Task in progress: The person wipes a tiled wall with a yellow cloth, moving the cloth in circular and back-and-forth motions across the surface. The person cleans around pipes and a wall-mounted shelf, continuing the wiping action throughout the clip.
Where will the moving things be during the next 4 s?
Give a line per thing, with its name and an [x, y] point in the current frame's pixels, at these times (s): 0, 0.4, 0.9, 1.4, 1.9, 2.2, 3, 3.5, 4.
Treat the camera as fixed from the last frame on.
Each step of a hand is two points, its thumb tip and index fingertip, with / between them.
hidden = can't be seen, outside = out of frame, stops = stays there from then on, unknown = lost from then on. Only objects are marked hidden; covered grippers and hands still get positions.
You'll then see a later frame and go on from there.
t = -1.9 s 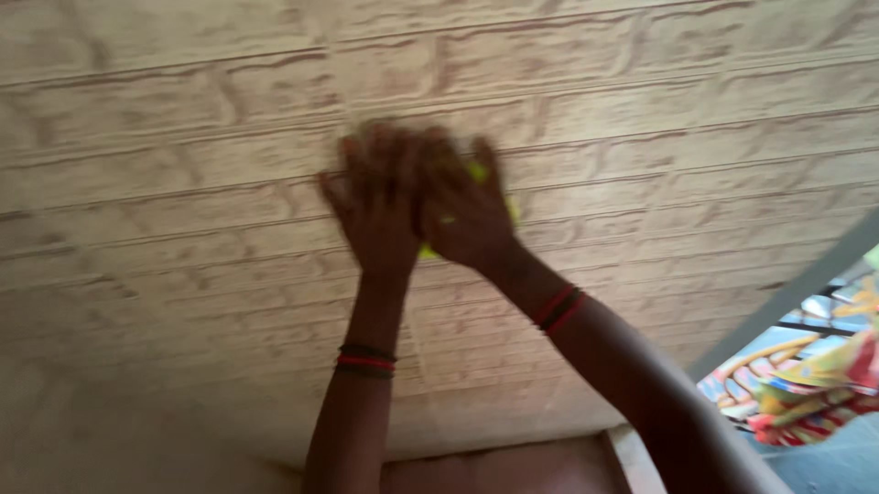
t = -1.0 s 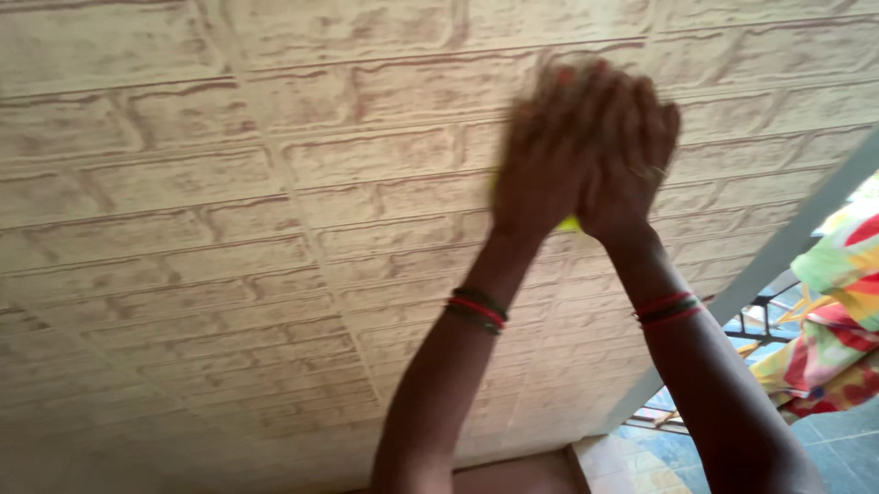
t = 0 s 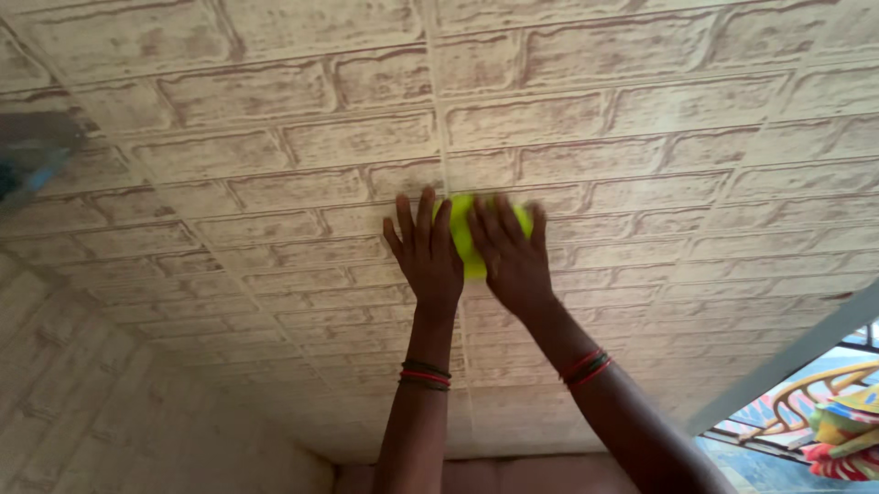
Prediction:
yellow cloth: [481, 233] [482, 282] [506, 207] [525, 222] [549, 265] [562, 196] [525, 230] [514, 208] [505, 234]
left hand: [447, 222]/[446, 198] [481, 302]/[467, 275] [499, 239]/[492, 205] [527, 249]/[518, 216] [549, 291]/[534, 263] [563, 234]/[551, 201] [524, 259]/[508, 228] [514, 241]/[500, 207] [513, 269]/[497, 230]
right hand: [487, 244]/[473, 209] [488, 303]/[479, 276] [527, 233]/[526, 207] [541, 239]/[545, 211] [552, 286]/[560, 253] [576, 227]/[590, 191] [537, 254]/[543, 221] [535, 242]/[540, 205] [521, 266]/[529, 227]

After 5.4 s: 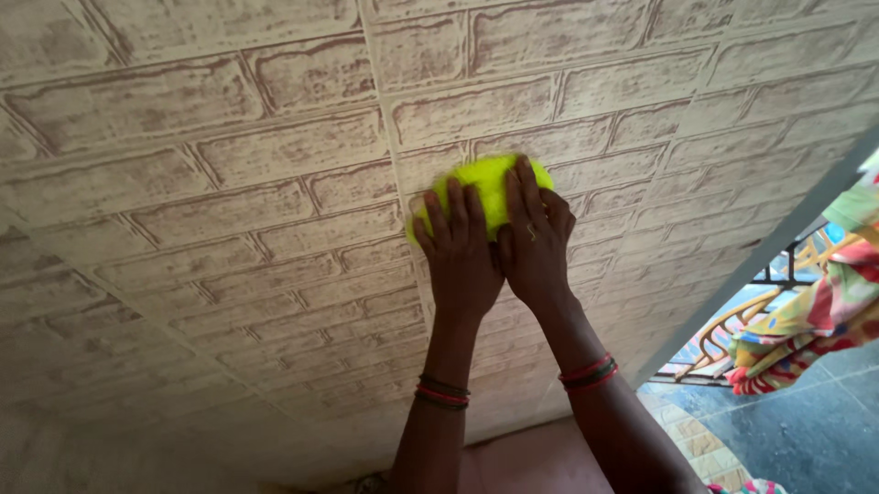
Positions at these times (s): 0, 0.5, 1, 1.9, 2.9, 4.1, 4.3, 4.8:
yellow cloth: [483, 193] [559, 159] [520, 288] [406, 290] [368, 367] [472, 316] [479, 281] [496, 306]
left hand: [498, 240]/[470, 199] [558, 210]/[556, 160] [523, 316]/[516, 283] [403, 326]/[385, 280] [378, 387]/[348, 355] [467, 347]/[452, 314] [481, 313]/[461, 282] [499, 337]/[483, 303]
right hand: [512, 237]/[519, 186] [578, 202]/[601, 137] [531, 311]/[550, 268] [441, 312]/[426, 272] [390, 387]/[376, 348] [485, 338]/[495, 299] [498, 303]/[502, 261] [515, 326]/[521, 285]

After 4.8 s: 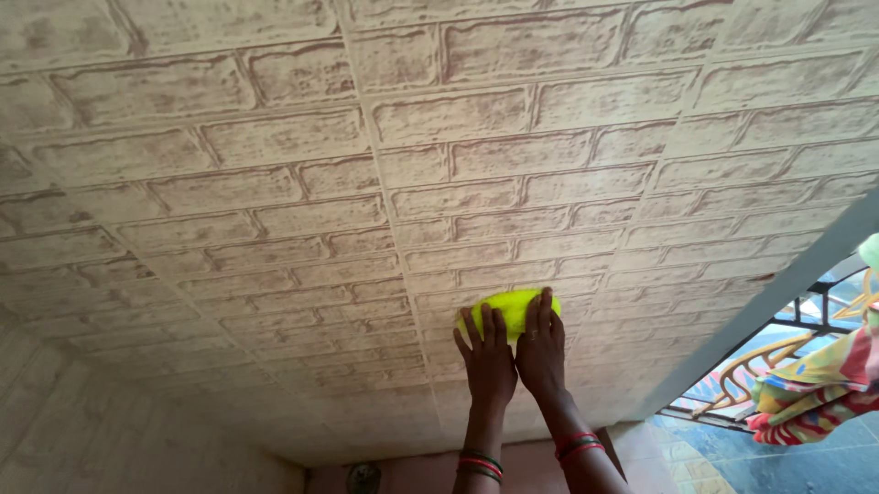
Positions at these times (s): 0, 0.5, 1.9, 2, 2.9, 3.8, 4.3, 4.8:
yellow cloth: [510, 312] [514, 277] [379, 326] [400, 314] [428, 278] [384, 338] [375, 307] [375, 279]
left hand: [509, 344]/[495, 306] [515, 307]/[497, 276] [394, 334]/[359, 318] [414, 329]/[381, 308] [435, 304]/[405, 277] [391, 362]/[364, 330] [383, 336]/[351, 301] [381, 313]/[355, 272]
right hand: [528, 335]/[537, 293] [522, 300]/[547, 263] [392, 353]/[376, 318] [419, 341]/[407, 304] [448, 297]/[444, 263] [414, 359]/[399, 328] [392, 334]/[384, 302] [395, 311]/[399, 276]

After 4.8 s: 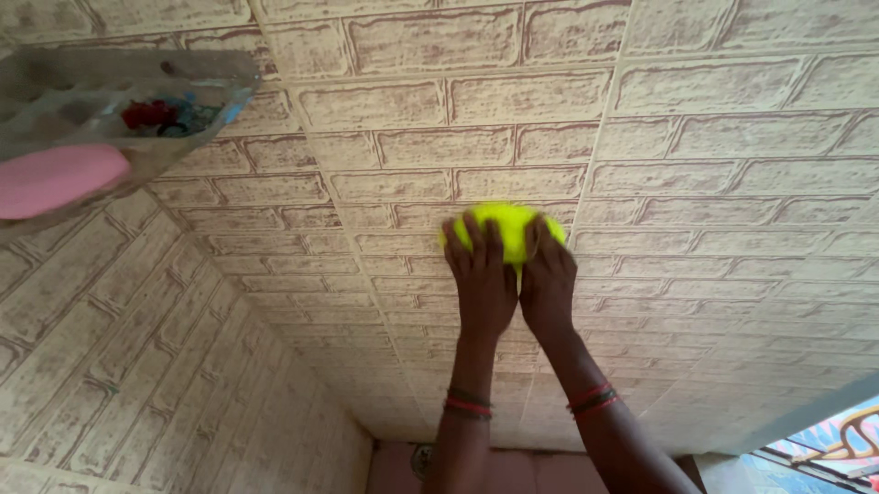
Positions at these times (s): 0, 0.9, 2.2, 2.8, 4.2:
yellow cloth: [504, 232] [416, 164] [456, 115] [582, 99] [738, 35]
left hand: [508, 265]/[486, 226] [439, 202]/[395, 153] [480, 166]/[429, 112] [596, 151]/[569, 89] [734, 102]/[764, 16]
right hand: [524, 263]/[531, 228] [455, 204]/[439, 162] [501, 151]/[481, 107] [634, 138]/[615, 90] [747, 79]/[782, 14]

